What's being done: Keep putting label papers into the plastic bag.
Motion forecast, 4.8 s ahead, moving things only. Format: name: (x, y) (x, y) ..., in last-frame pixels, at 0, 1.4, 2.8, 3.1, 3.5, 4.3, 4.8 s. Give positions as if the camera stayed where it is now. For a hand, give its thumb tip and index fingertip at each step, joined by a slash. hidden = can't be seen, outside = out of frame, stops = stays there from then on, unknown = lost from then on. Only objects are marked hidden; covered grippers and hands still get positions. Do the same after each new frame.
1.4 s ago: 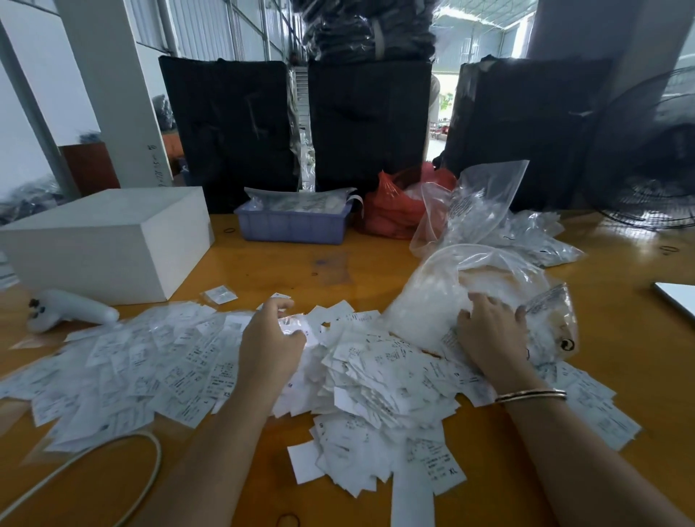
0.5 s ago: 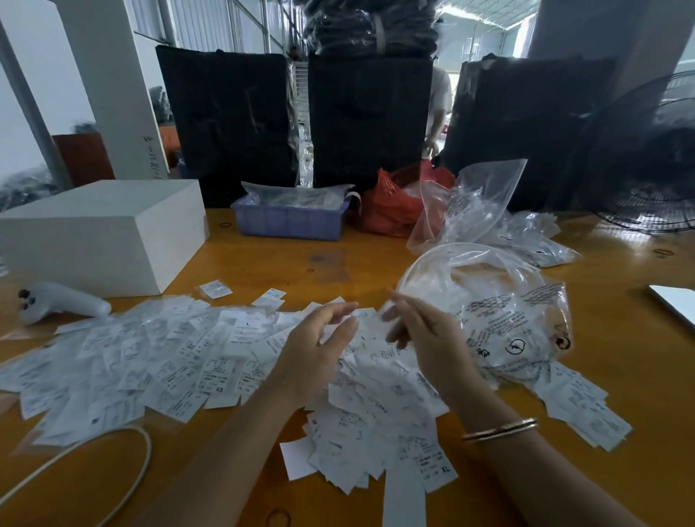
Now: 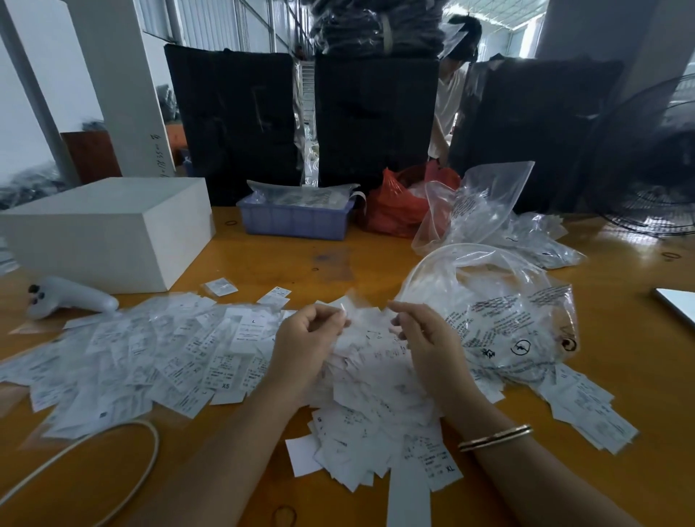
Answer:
small clear plastic sleeve: (347, 308) (328, 304) (367, 321) stops
white printed label paper: hidden (370, 323) (388, 321) (397, 312) (388, 322) (394, 317) (392, 314)
left hand: (343, 310)/(346, 314) (332, 301)/(332, 304) (370, 322)/(372, 324) (368, 319)/(369, 324) (368, 317)/(368, 321) (368, 320)/(369, 321) (365, 316)/(365, 318)
right hand: (402, 313)/(384, 301) (396, 315)/(388, 307) (382, 314)/(380, 295) (393, 307)/(396, 286) (377, 320)/(374, 300) (388, 313)/(386, 295) (387, 312)/(386, 292)

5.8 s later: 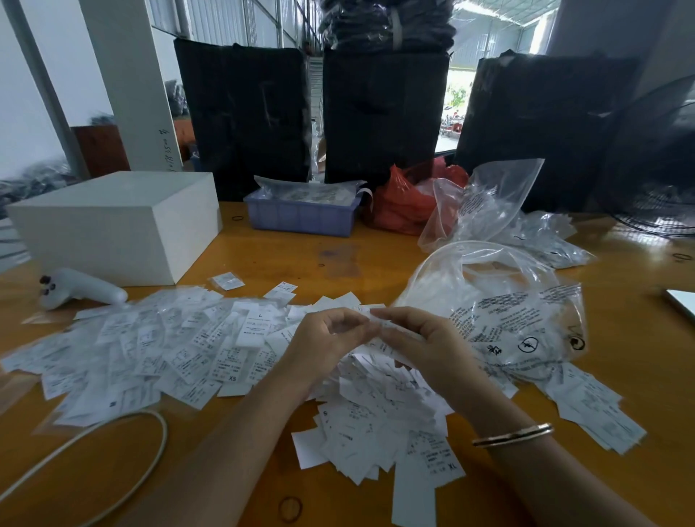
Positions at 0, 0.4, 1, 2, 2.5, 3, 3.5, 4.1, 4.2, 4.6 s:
small clear plastic sleeve: (367, 317) (350, 308) (349, 306) (346, 307) (349, 307) (367, 320) stops
white printed label paper: (391, 329) (413, 295) (398, 313) (389, 324) (385, 339) (391, 341) (392, 344) stops
left hand: (382, 321)/(381, 325) (356, 297)/(372, 295) (360, 298)/(370, 305) (358, 298)/(362, 312) (358, 298)/(363, 324) (366, 307)/(372, 316) (372, 317)/(380, 319) (381, 321)/(381, 324) (374, 318)/(380, 324) (372, 316)/(377, 321)
right hand: (376, 327)/(368, 311) (414, 302)/(409, 297) (399, 312)/(391, 305) (387, 323)/(380, 310) (382, 328)/(374, 330) (387, 322)/(380, 328) (382, 324)/(378, 338) (379, 327)/(380, 344) (382, 325)/(381, 342) (386, 329)/(385, 346)

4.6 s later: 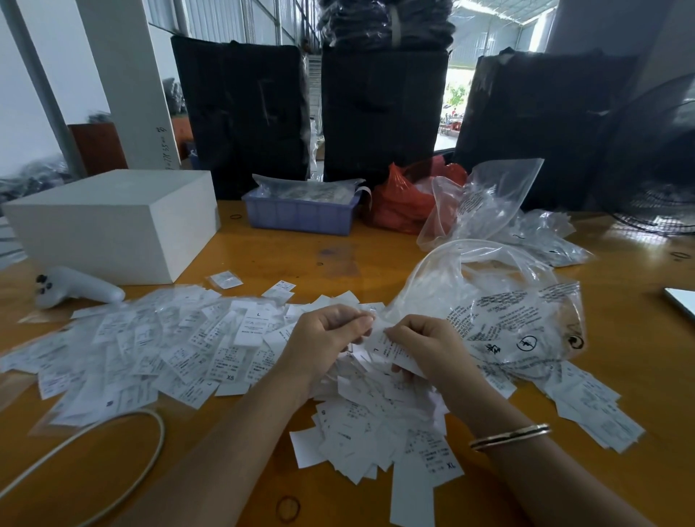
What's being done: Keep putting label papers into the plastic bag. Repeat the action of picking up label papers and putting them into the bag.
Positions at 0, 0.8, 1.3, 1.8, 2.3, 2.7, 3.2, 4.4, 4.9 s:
small clear plastic sleeve: (370, 322) (370, 323) (360, 325) (371, 325) (367, 323) (334, 307) hidden hidden hidden
white printed label paper: (390, 347) (387, 344) (386, 338) (378, 326) (370, 325) (335, 308) hidden (263, 327) (263, 327)
small clear plastic sleeve: hidden hidden hidden hidden hidden hidden hidden (348, 305) (367, 315)
white printed label paper: hidden hidden hidden hidden hidden hidden hidden (403, 308) (383, 327)
left hand: (370, 315)/(375, 320) (370, 320)/(372, 315) (382, 330)/(380, 331) (361, 312)/(372, 315) (380, 333)/(375, 315) (336, 304)/(337, 293) (279, 314)/(273, 283) (361, 308)/(356, 303) (374, 318)/(371, 322)
right hand: (384, 327)/(384, 345) (379, 325)/(376, 337) (379, 320)/(378, 320) (390, 323)/(394, 300) (384, 318)/(373, 301) (450, 282)/(441, 260) (477, 307)/(473, 326) (400, 311)/(393, 295) (379, 318)/(370, 326)

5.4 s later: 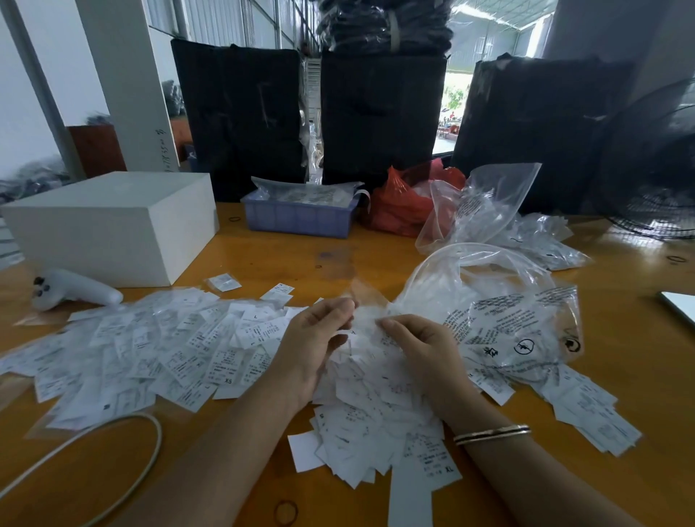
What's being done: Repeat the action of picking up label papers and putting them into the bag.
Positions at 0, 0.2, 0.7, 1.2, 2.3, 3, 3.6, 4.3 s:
small clear plastic sleeve: (366, 298) (359, 306) (368, 323) (370, 320) (377, 323) (388, 316) stops
white printed label paper: (381, 326) (398, 310) (401, 303) (395, 312) (393, 325) (416, 308) (412, 309) (403, 317)
left hand: (353, 305)/(361, 304) (363, 308)/(356, 314) (380, 331)/(372, 328) (373, 327)/(371, 321) (375, 326)/(372, 321) (369, 326)/(376, 317) stops
right hand: (379, 318)/(369, 321) (405, 316)/(397, 290) (397, 307)/(403, 304) (392, 313)/(392, 307) (397, 324)/(384, 317) (418, 299)/(417, 280) (415, 303)/(413, 281) (407, 312)/(404, 286)

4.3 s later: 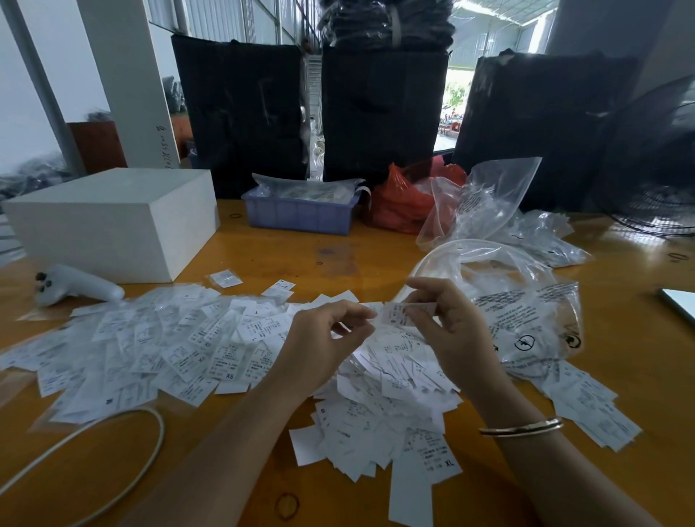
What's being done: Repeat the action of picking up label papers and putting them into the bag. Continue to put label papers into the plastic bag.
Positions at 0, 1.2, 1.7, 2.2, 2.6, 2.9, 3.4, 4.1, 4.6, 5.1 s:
small clear plastic sleeve: (386, 315) (363, 324) hidden hidden hidden hidden hidden hidden hidden hidden
white printed label paper: (404, 313) (365, 327) hidden hidden hidden hidden hidden hidden hidden hidden
small clear plastic sleeve: hidden hidden hidden (465, 279) (378, 313) (373, 316) (345, 302) (331, 298) (328, 293) (328, 293)
left hand: (372, 324)/(379, 313) (361, 305)/(369, 305) (284, 303)/(279, 286) (352, 321)/(359, 310) (381, 319)/(384, 319) (376, 326)/(380, 329) (337, 302)/(338, 296) (314, 285)/(320, 284) stops
right hand: (407, 308)/(404, 282) (378, 326)/(363, 318) (471, 316)/(465, 331) (472, 288)/(461, 277) (392, 309)/(387, 299) (386, 312)/(384, 300) (433, 314)/(412, 292) (359, 331)/(356, 326) (367, 320)/(367, 324) (375, 311)/(372, 312)

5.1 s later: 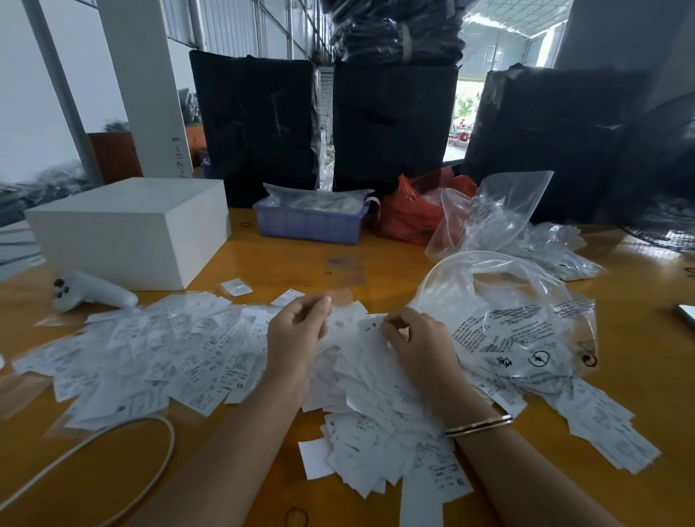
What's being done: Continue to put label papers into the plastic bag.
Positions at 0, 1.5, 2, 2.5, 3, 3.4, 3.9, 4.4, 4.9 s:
small clear plastic sleeve: (339, 304) (363, 317) (358, 318) (353, 316) (366, 321) (356, 312) (360, 314) (373, 331) (370, 328)
white printed label paper: (374, 325) (388, 306) (411, 298) (376, 326) (383, 327) (410, 305) (398, 319) (377, 342) (376, 327)
left hand: (324, 296)/(327, 296) (360, 312)/(362, 313) (345, 310)/(359, 308) (342, 303)/(341, 302) (368, 314)/(377, 309) (348, 302)/(352, 310) (351, 304)/(355, 306) (372, 320)/(373, 318) (368, 321)/(370, 311)
right hand: (385, 322)/(382, 323) (406, 314)/(395, 306) (424, 304)/(428, 300) (357, 339)/(352, 331) (382, 321)/(376, 329) (402, 309)/(406, 295) (397, 313)/(388, 321) (380, 337)/(374, 346) (388, 327)/(390, 322)

